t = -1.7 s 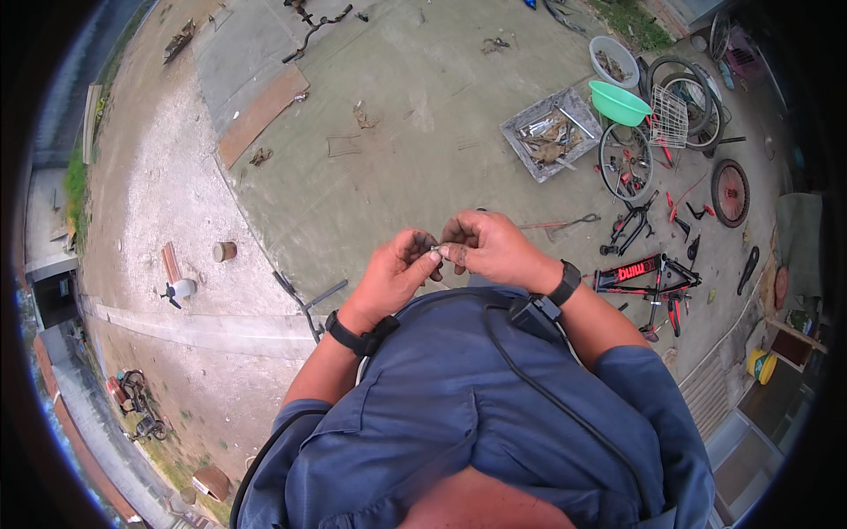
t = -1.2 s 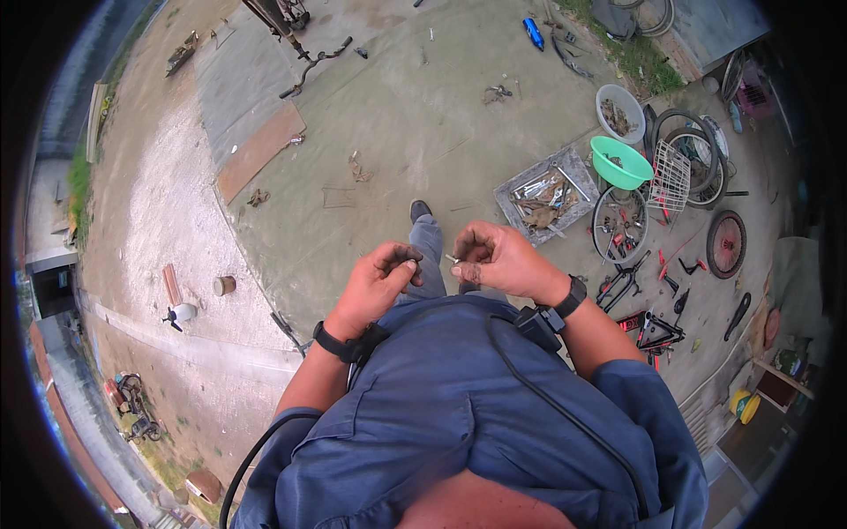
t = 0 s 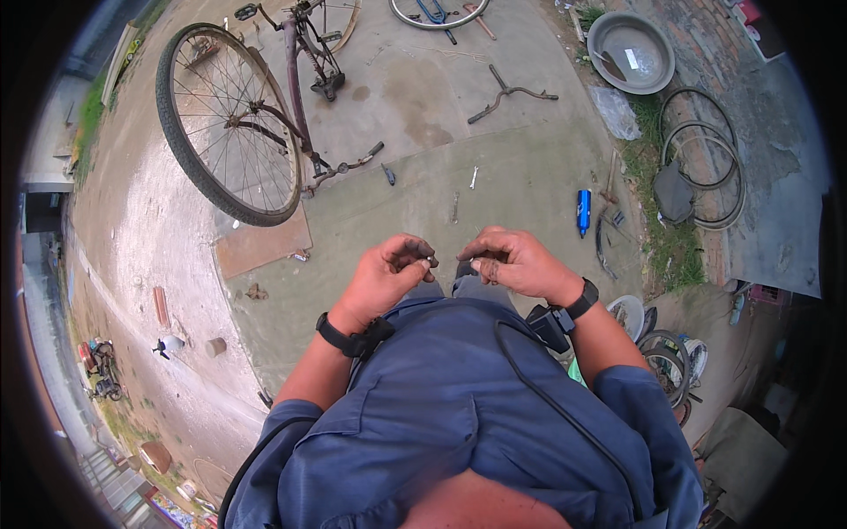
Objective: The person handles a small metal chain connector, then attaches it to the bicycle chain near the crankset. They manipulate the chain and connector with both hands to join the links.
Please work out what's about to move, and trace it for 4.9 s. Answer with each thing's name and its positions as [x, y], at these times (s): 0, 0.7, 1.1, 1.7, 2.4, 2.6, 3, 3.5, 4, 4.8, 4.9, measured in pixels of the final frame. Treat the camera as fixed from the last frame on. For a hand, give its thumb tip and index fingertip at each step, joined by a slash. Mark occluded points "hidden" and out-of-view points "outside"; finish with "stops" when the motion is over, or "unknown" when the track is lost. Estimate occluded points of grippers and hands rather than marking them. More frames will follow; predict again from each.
small metal connector bolt: [466, 261] [403, 19] outside outside outside outside [306, 5] [304, 15] [303, 26] hidden hidden
left hand: [424, 267]/[428, 255] [395, 26]/[396, 23] outside outside outside outside [306, 3]/[305, 8] [303, 13]/[305, 16] [302, 24]/[304, 29] [309, 31]/[312, 33] [308, 31]/[311, 34]
right hand: [474, 269]/[462, 261] [412, 20]/[408, 18] outside outside outside outside outside [308, 4]/[311, 7] [311, 11]/[313, 14] [312, 24]/[316, 27] [311, 24]/[316, 27]

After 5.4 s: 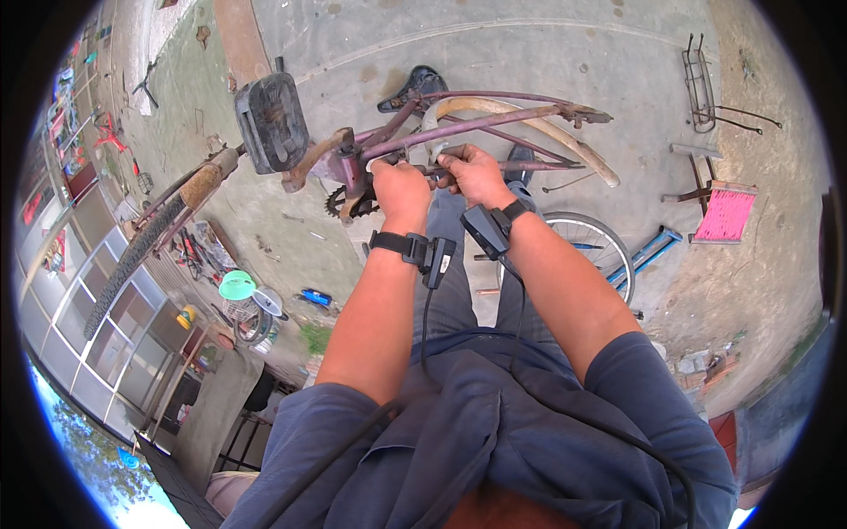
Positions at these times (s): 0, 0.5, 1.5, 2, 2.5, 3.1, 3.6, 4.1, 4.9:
left hand: [402, 161]/[398, 164] [414, 179]/[408, 161] [419, 179]/[405, 158] [420, 178]/[406, 154] stops
right hand: [440, 158]/[440, 159] [442, 157]/[442, 158] [429, 159]/[432, 160] [422, 159]/[422, 158] [425, 152]/[421, 153] [422, 161]/[420, 162] [421, 158]/[422, 158] stops

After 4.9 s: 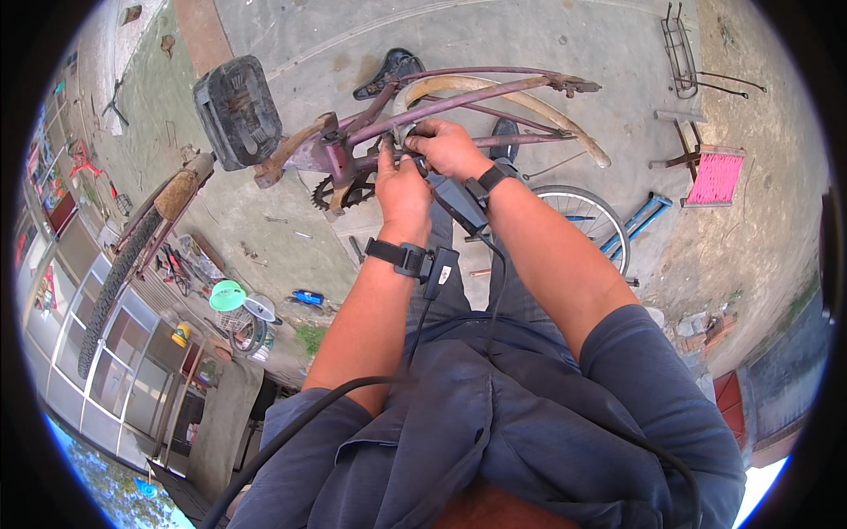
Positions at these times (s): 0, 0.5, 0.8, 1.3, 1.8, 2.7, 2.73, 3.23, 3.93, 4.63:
right hand: [407, 141]/[408, 137] [406, 141]/[408, 140] [407, 139]/[409, 140] [406, 140]/[407, 136] [406, 140]/[408, 140] [405, 140]/[407, 134] [405, 140]/[406, 135] [401, 137]/[399, 132] [396, 136]/[393, 130] [401, 132]/[396, 125]

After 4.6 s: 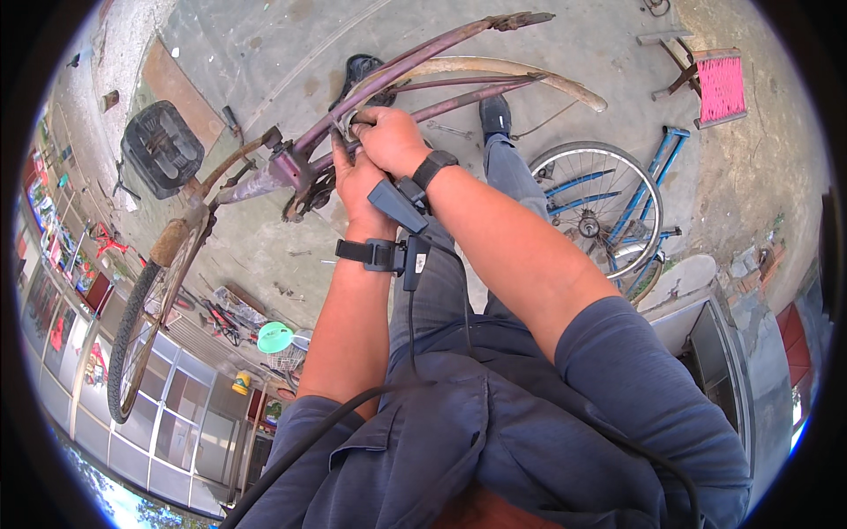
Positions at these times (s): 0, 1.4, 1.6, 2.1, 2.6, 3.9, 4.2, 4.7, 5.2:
right hand: [356, 127]/[353, 122] [356, 125]/[360, 118] [356, 125]/[360, 122] [365, 121]/[364, 130] [364, 120]/[367, 134] [360, 123]/[360, 136] [360, 126]/[364, 141] [359, 117]/[360, 126] [352, 131]/[353, 126]

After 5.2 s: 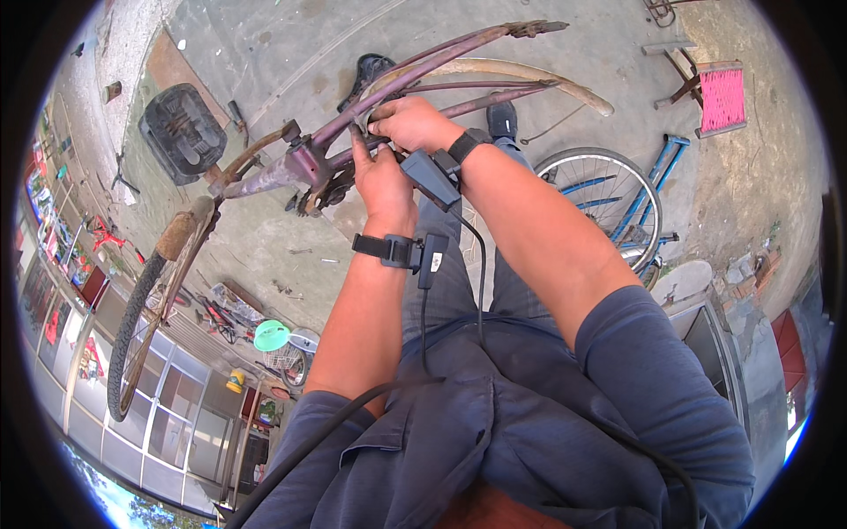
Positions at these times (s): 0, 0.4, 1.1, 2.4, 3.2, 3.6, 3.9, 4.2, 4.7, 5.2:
right hand: [369, 128]/[368, 124] [370, 127]/[370, 122] [379, 126]/[375, 123] [374, 109]/[380, 121] [382, 111]/[384, 121] [381, 113]/[382, 123] [394, 119]/[389, 121] [389, 126]/[386, 124] [388, 120]/[390, 133] [381, 124]/[383, 132]

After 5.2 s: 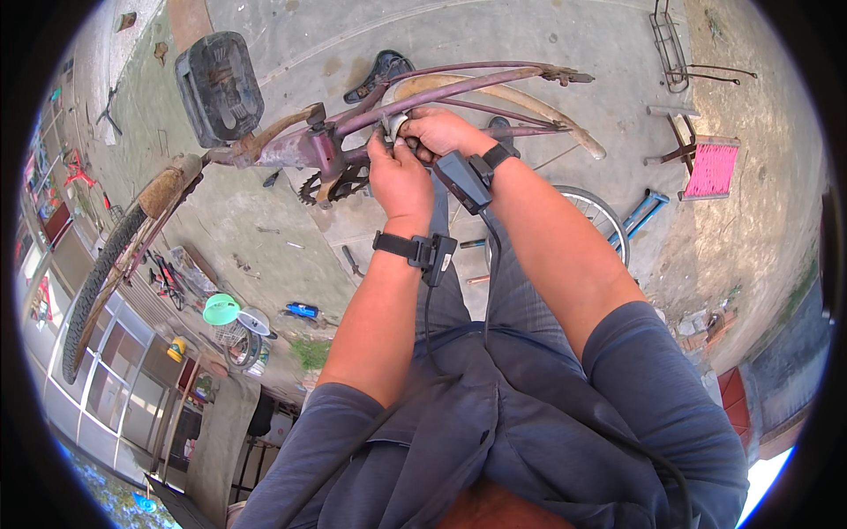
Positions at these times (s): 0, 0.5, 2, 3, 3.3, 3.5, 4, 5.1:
left hand: [399, 139]/[384, 126] [398, 139]/[381, 128] [398, 141]/[381, 128] [399, 142]/[376, 128] [413, 154]/[385, 140] [429, 184]/[415, 165] [351, 257]/[351, 241] [388, 314]/[386, 299]
right hand: [398, 126]/[397, 135] [393, 129]/[394, 136] [395, 131]/[392, 138] [403, 126]/[402, 132] [461, 125]/[459, 129] [517, 142]/[512, 147] [539, 268]/[539, 268] [505, 325]/[502, 322]

